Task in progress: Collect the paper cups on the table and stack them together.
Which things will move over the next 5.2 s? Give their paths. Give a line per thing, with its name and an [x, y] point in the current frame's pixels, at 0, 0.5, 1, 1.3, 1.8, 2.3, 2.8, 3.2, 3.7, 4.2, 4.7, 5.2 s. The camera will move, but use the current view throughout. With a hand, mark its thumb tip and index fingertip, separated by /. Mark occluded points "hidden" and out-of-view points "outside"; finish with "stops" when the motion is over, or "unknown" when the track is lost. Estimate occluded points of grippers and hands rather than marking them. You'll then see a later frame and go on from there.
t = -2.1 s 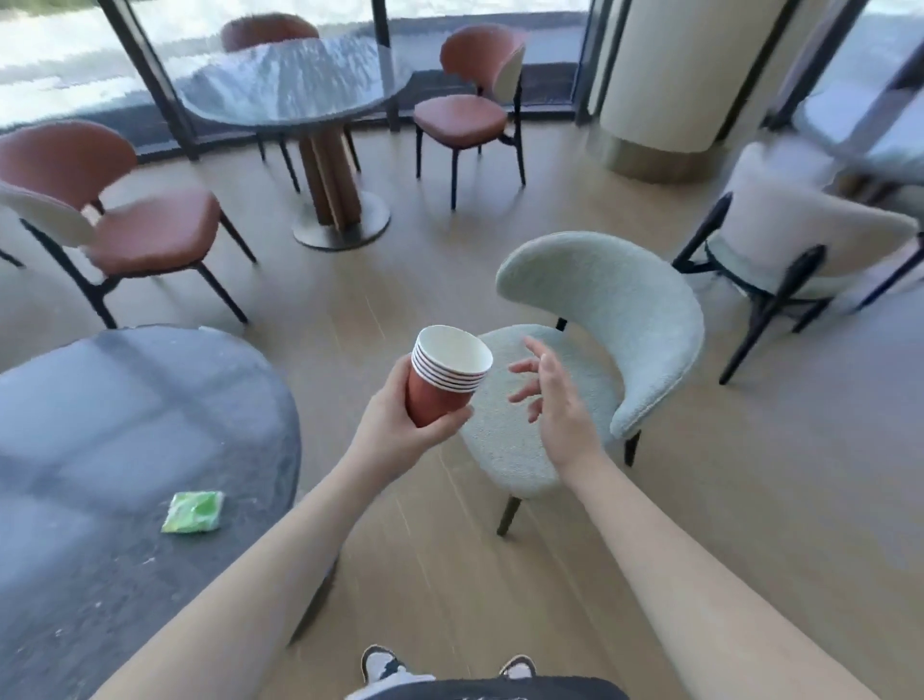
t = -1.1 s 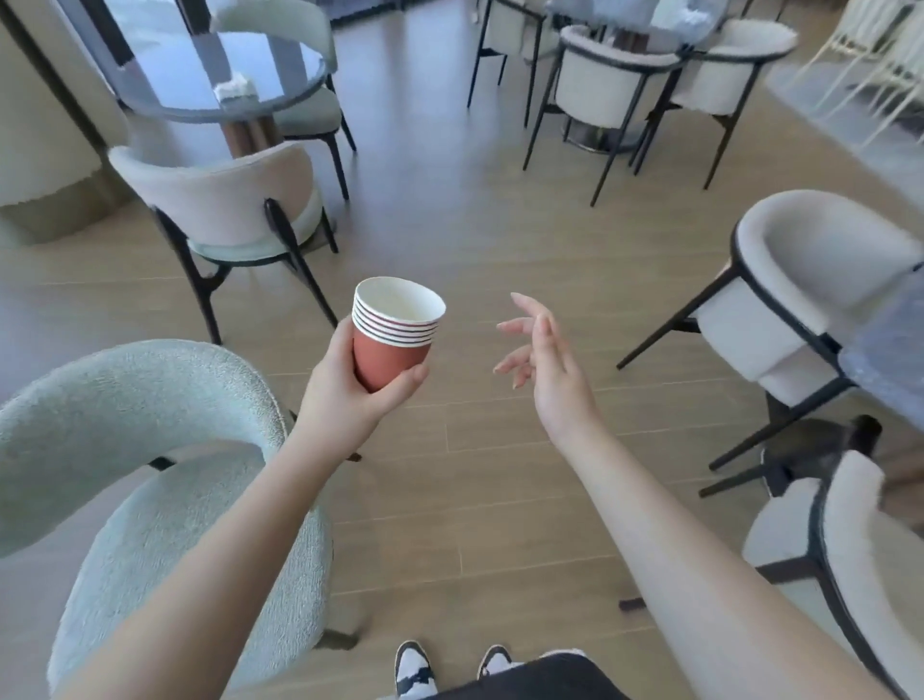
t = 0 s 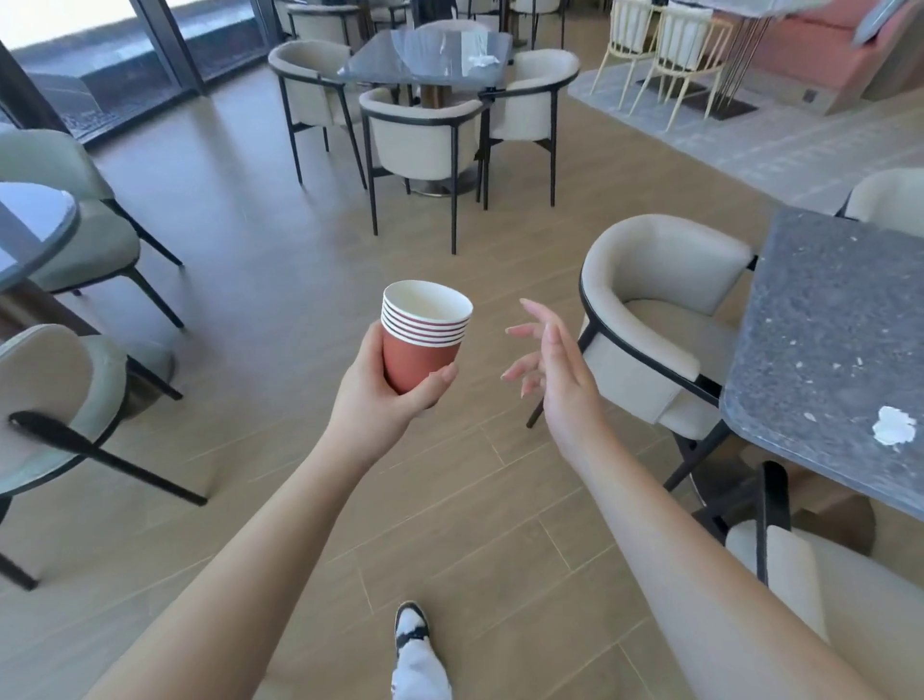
stack of red paper cups: [422, 338] [396, 194] [493, 128] [498, 109] [475, 71] [517, 61] [555, 38] [548, 25] [568, 16] outside outside outside
left hand: [452, 368]/[421, 322] [415, 215]/[393, 184] [508, 143]/[492, 118] [511, 120]/[496, 104] [484, 81]/[474, 64] [522, 68]/[515, 56] [561, 46]/[553, 33] [554, 28]/[546, 22] [574, 19]/[568, 15] outside outside outside
right hand: [547, 321]/[519, 299] [485, 195]/[473, 185] [563, 120]/[552, 117] [566, 94]/[555, 93] [529, 65]/[523, 64] [560, 58]/[556, 61] [598, 33]/[592, 35] [583, 24]/[578, 25] [599, 9]/[595, 9] outside outside outside

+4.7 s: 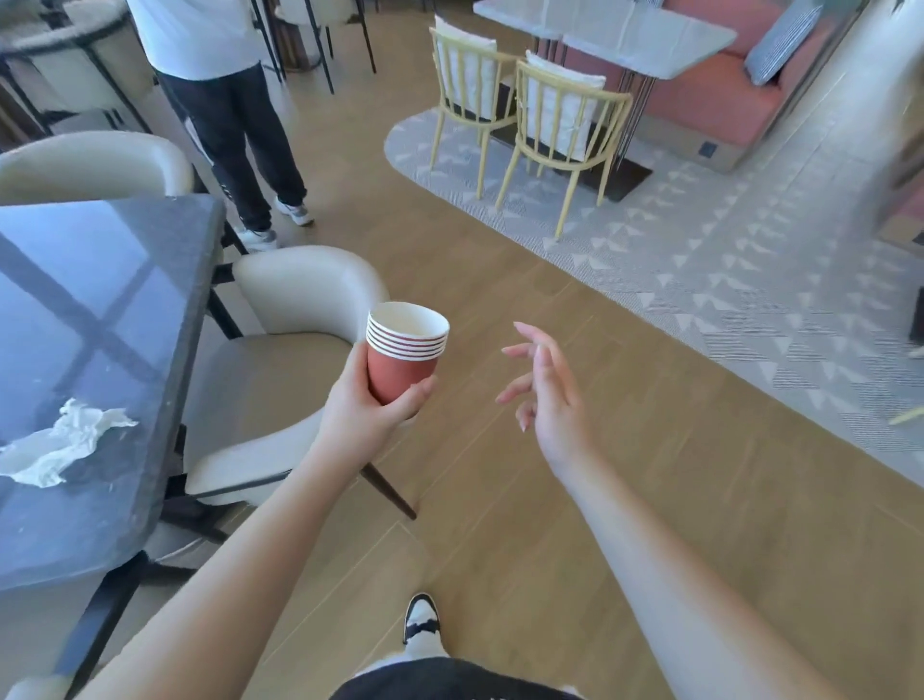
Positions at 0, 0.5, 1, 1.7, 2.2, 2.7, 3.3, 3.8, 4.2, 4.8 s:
stack of red paper cups: [404, 352] [454, 209] [480, 114] [409, 52] [406, 8] outside outside outside outside outside
left hand: [434, 380]/[401, 337] [475, 226]/[449, 203] [499, 131]/[476, 104] [424, 58]/[404, 50] [419, 16]/[404, 6] outside outside outside outside outside
right hand: [536, 337]/[512, 318] [544, 195]/[527, 189] [542, 102]/[527, 99] [464, 41]/[454, 41] [453, 4]/outside outside outside outside outside outside

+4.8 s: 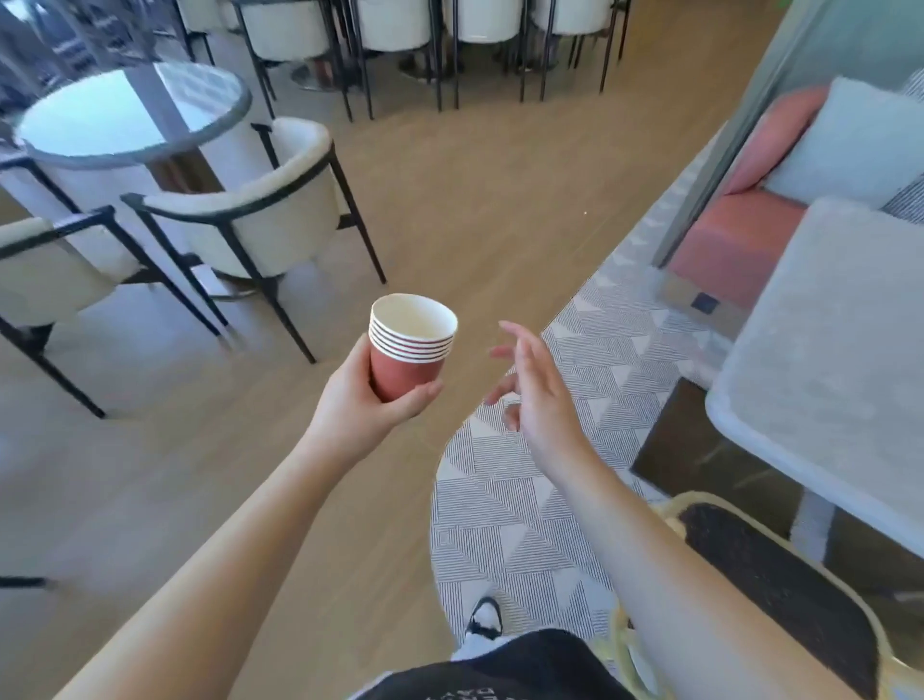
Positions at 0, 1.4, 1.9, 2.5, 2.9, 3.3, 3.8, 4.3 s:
stack of red paper cups: [410, 346] [475, 41] [513, 7] outside outside outside outside outside
left hand: [437, 382]/[409, 339] [486, 54]/[478, 40] [523, 17]/[515, 7] outside outside outside outside outside
right hand: [514, 335]/[493, 320] [543, 50]/[532, 47] [569, 14]/[560, 14] outside outside outside outside outside

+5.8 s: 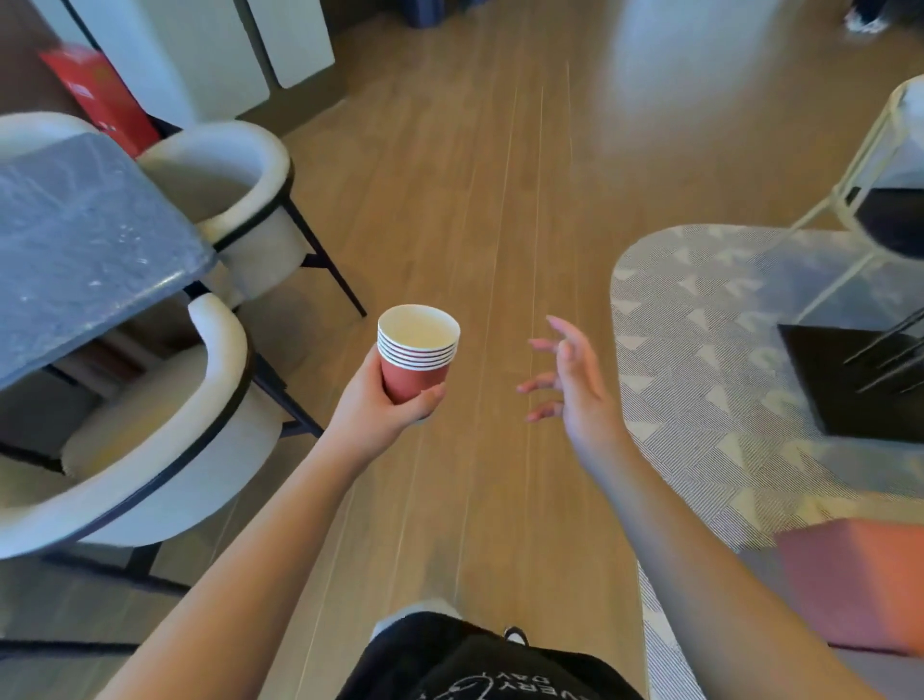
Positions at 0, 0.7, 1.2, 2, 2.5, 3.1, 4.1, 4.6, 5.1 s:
stack of red paper cups: [416, 355] [430, 141] [466, 60] outside outside outside outside outside outside
left hand: [446, 388]/[416, 338] [445, 161]/[431, 138] [481, 70]/[467, 63] outside/[471, 1] outside outside outside outside outside
right hand: [558, 340]/[545, 319] [506, 128]/[502, 127] [528, 56]/[522, 57] outside outside outside outside outside outside

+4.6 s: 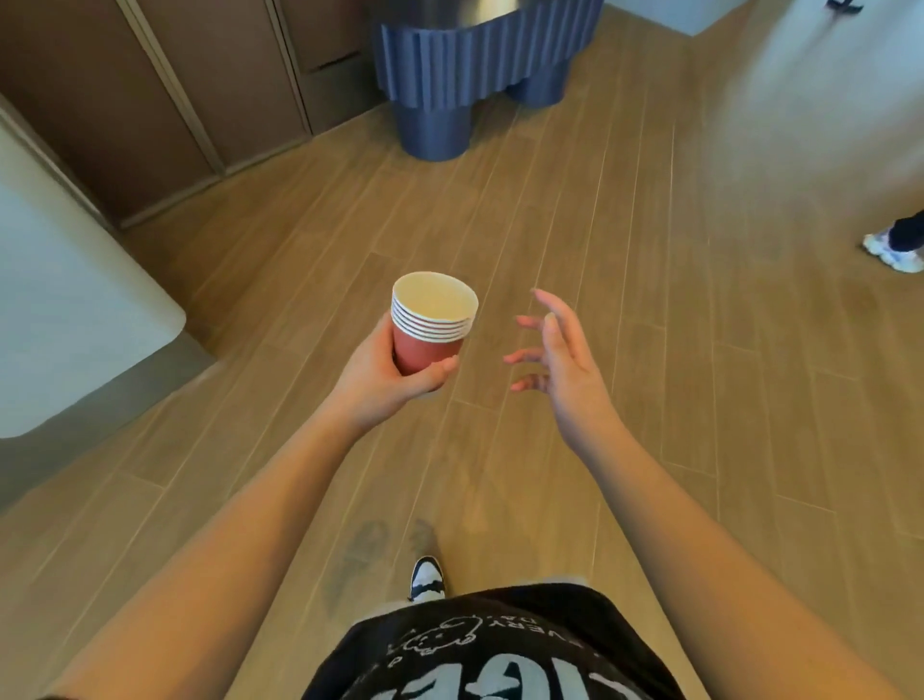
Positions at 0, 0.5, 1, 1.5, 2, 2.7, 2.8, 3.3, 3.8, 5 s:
stack of red paper cups: [430, 323] [490, 161] [492, 65] outside outside outside outside outside outside outside
left hand: [455, 362]/[431, 313] [510, 182]/[490, 166] [511, 81]/[488, 67] [492, 3]/outside outside outside outside outside outside [418, 9]/[408, 1]
right hand: [545, 315]/[530, 293] [571, 154]/[560, 141] [552, 55]/[543, 45] outside outside outside outside outside outside outside

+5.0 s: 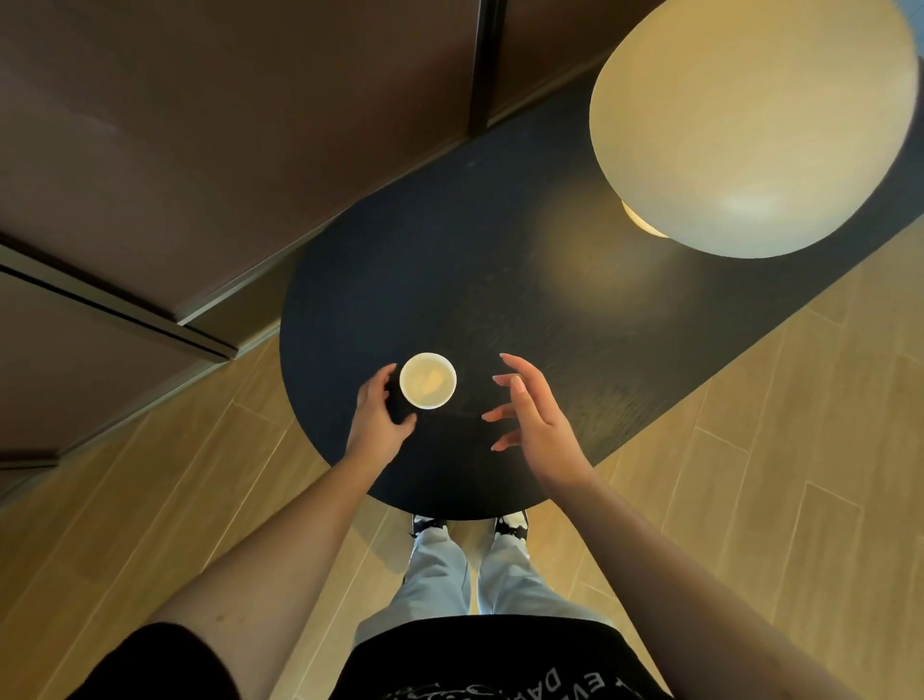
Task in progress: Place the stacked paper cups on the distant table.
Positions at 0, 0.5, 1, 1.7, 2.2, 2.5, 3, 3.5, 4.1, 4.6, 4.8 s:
left hand: [412, 419]/[392, 369] [396, 424]/[382, 390] [415, 489]/[390, 446] outside outside unknown
right hand: [508, 378]/[499, 357] [495, 404]/[485, 379] [511, 459]/[483, 426] outside outside unknown

